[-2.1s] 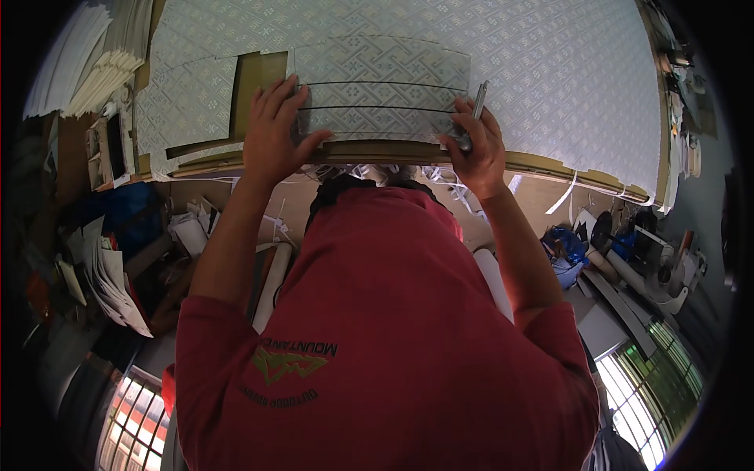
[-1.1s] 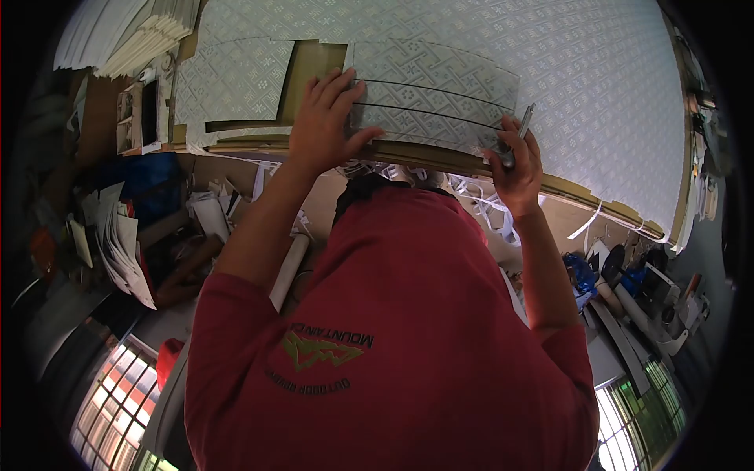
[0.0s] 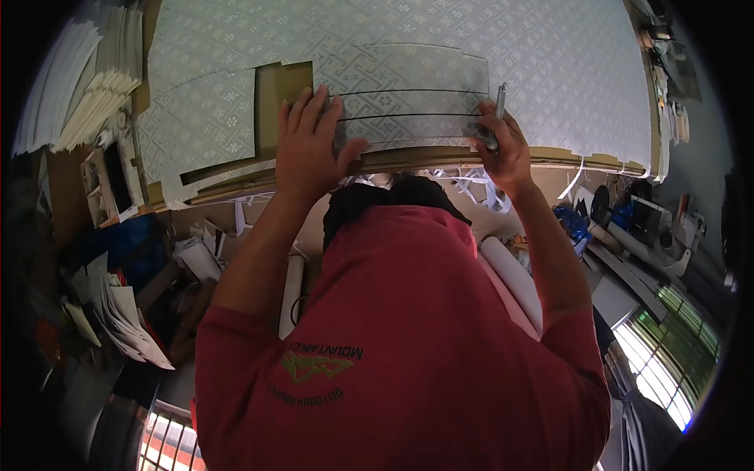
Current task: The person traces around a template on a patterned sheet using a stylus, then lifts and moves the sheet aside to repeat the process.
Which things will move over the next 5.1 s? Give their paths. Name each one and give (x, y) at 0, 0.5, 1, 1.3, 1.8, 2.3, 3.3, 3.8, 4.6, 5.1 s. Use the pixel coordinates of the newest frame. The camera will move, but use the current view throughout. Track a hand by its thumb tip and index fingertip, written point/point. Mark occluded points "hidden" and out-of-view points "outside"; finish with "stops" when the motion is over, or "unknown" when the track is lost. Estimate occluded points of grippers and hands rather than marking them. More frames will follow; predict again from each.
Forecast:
clear rectangular template with two black lines: (409, 93) (425, 94) (439, 92) (440, 94) (433, 96) (432, 96) (429, 90) (424, 90) (430, 96) (431, 93)
metal stylus knife with rounded handle: (498, 113) (497, 112) (496, 111) (511, 117) (524, 158) (522, 143) (476, 143) (445, 143) (510, 170) (521, 162)
left hand: (364, 141)/(341, 101) (357, 123)/(360, 96) (379, 119)/(461, 115) (378, 119)/(462, 116) (375, 119)/(458, 117) (373, 124)/(457, 113) (372, 114)/(452, 109) (379, 117)/(457, 113) (374, 123)/(457, 115) (374, 113)/(457, 112)
right hand: (473, 137)/(483, 119) (471, 139)/(484, 121) (476, 139)/(487, 122) (487, 141)/(498, 128) (514, 162)/(515, 153) (516, 148)/(515, 141) (468, 146)/(466, 139) (430, 148)/(427, 139) (500, 174)/(501, 160) (515, 161)/(518, 152)

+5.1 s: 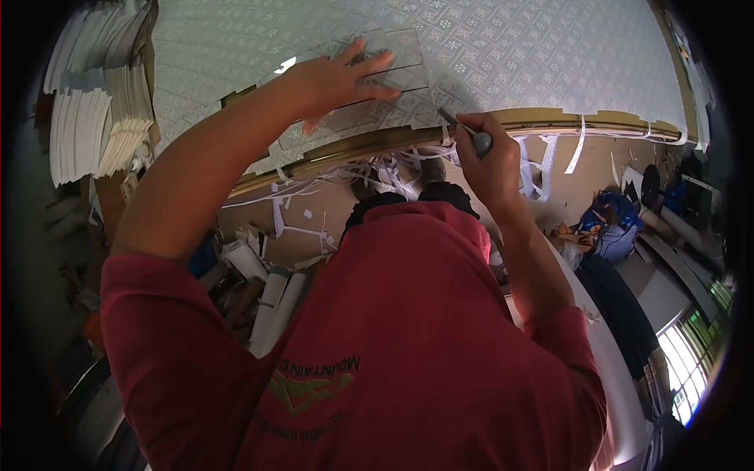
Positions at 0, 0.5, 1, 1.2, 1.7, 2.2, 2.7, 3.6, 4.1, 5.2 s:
clear rectangular template with two black lines: (357, 81) (351, 83) (351, 83) (348, 83) (339, 83) (341, 85) (349, 83) (340, 87) stops
metal stylus knife with rounded handle: (465, 130) (453, 124) (450, 130) (440, 73) (437, 47) (442, 38) (431, 15) (415, 36) (405, 36) (349, 16)
left hand: (306, 115)/(392, 92) (301, 120)/(392, 95) (303, 116)/(392, 94) (302, 118)/(392, 94) (305, 118)/(390, 97) (312, 114)/(390, 95) (341, 92)/(392, 93) (348, 90)/(398, 91) (364, 100)/(397, 91) (356, 98)/(392, 94)
right hand: (456, 129)/(459, 119) (444, 119)/(451, 116) (439, 120)/(448, 118) (430, 70)/(438, 67) (423, 45)/(433, 41) (432, 38)/(434, 34) (428, 22)/(422, 18) (404, 37)/(410, 31) (393, 35)/(401, 31) (350, 23)/(342, 17)

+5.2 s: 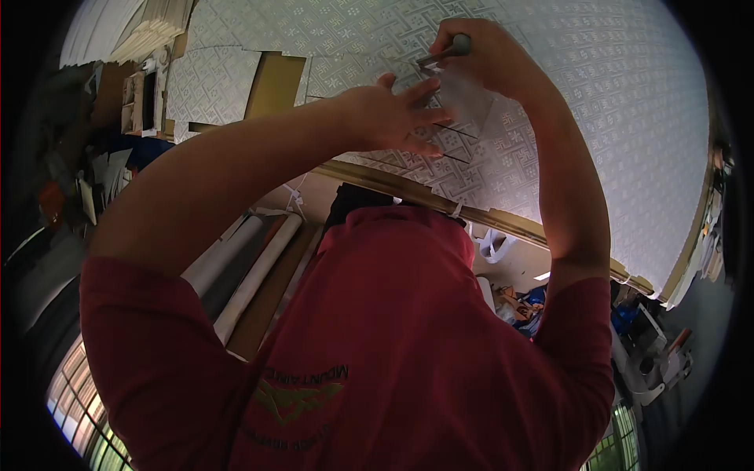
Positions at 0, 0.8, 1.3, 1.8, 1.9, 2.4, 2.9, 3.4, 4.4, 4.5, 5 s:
clear rectangular template with two black lines: (394, 111) (385, 111) (380, 115) (378, 112) (379, 113) (380, 108) (383, 107) (384, 111) (373, 110) (385, 111) (380, 115)
metal stylus knife with rounded handle: (445, 53) (374, 38) (346, 13) (347, 15) (354, 25) (355, 39) (332, 42) (303, 27) (416, 24) (482, 51) (478, 96)
left hand: (400, 135)/(435, 149) (434, 161)/(455, 120) (431, 154)/(452, 130) (429, 158)/(459, 124) (424, 160)/(447, 144) (435, 161)/(455, 123) (437, 161)/(460, 120) (434, 156)/(459, 124) (393, 159)/(410, 134) (419, 194)/(434, 168) outside
right hand: (442, 61)/(438, 50) (364, 49)/(361, 39) (349, 27)/(340, 23) (350, 26)/(342, 21) (353, 34)/(348, 29) (345, 47)/(345, 38) (326, 49)/(325, 41) (307, 43)/(299, 41) (413, 38)/(406, 30) (475, 62)/(470, 53) (472, 111)/(467, 98)

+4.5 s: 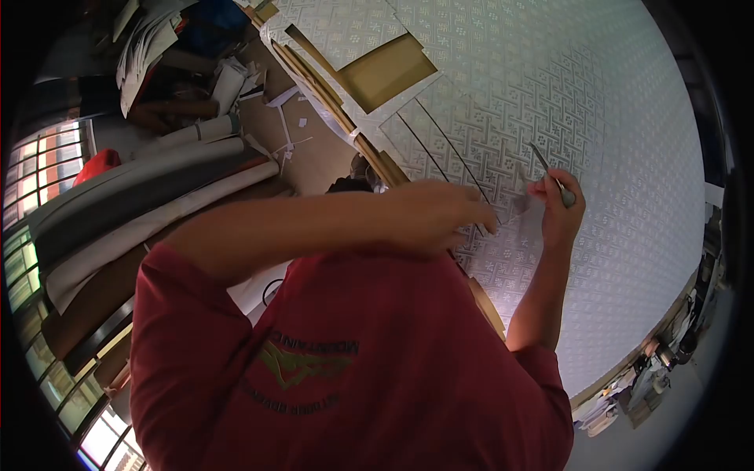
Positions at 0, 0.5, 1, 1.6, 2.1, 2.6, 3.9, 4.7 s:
clear rectangular template with two black lines: (456, 157) (461, 162) (450, 148) (439, 135) (527, 202) (548, 233) (553, 241) (546, 247)
metal stylus knife with rounded handle: (553, 175) (533, 205) (508, 207) (486, 199) (555, 261) (557, 292) (551, 296) (554, 298)
cut rectangular patterned sheet piece: (456, 157) (456, 157) (456, 157) (456, 157) (458, 143) (470, 148) (340, 21) (351, 20)
left hand: (461, 242)/(482, 232) (408, 470)/outside unknown
right hand: (542, 178)/(544, 170) (522, 210)/(525, 200) (493, 207)/(501, 196) (461, 204)/(471, 193) (536, 261)/(544, 254) (543, 285)/(556, 277) (545, 286)/(559, 285) (534, 287)/(550, 286)

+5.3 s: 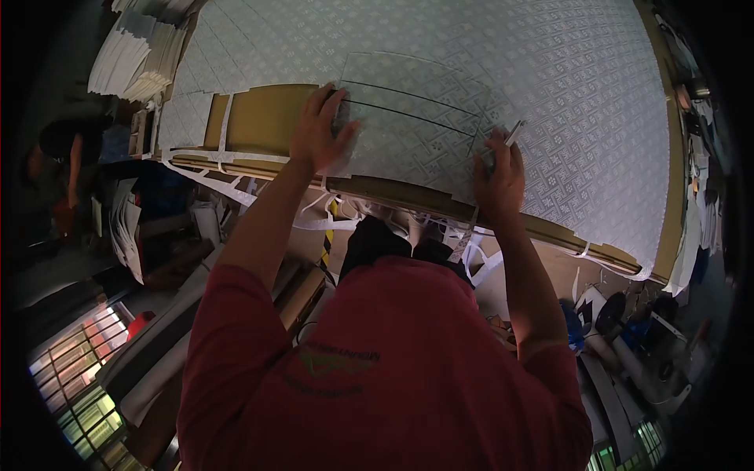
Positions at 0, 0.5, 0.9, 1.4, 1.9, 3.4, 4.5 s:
clear rectangular template with two black lines: (412, 100) (397, 101) (412, 103) (420, 105) (411, 101) (418, 114) (402, 102)

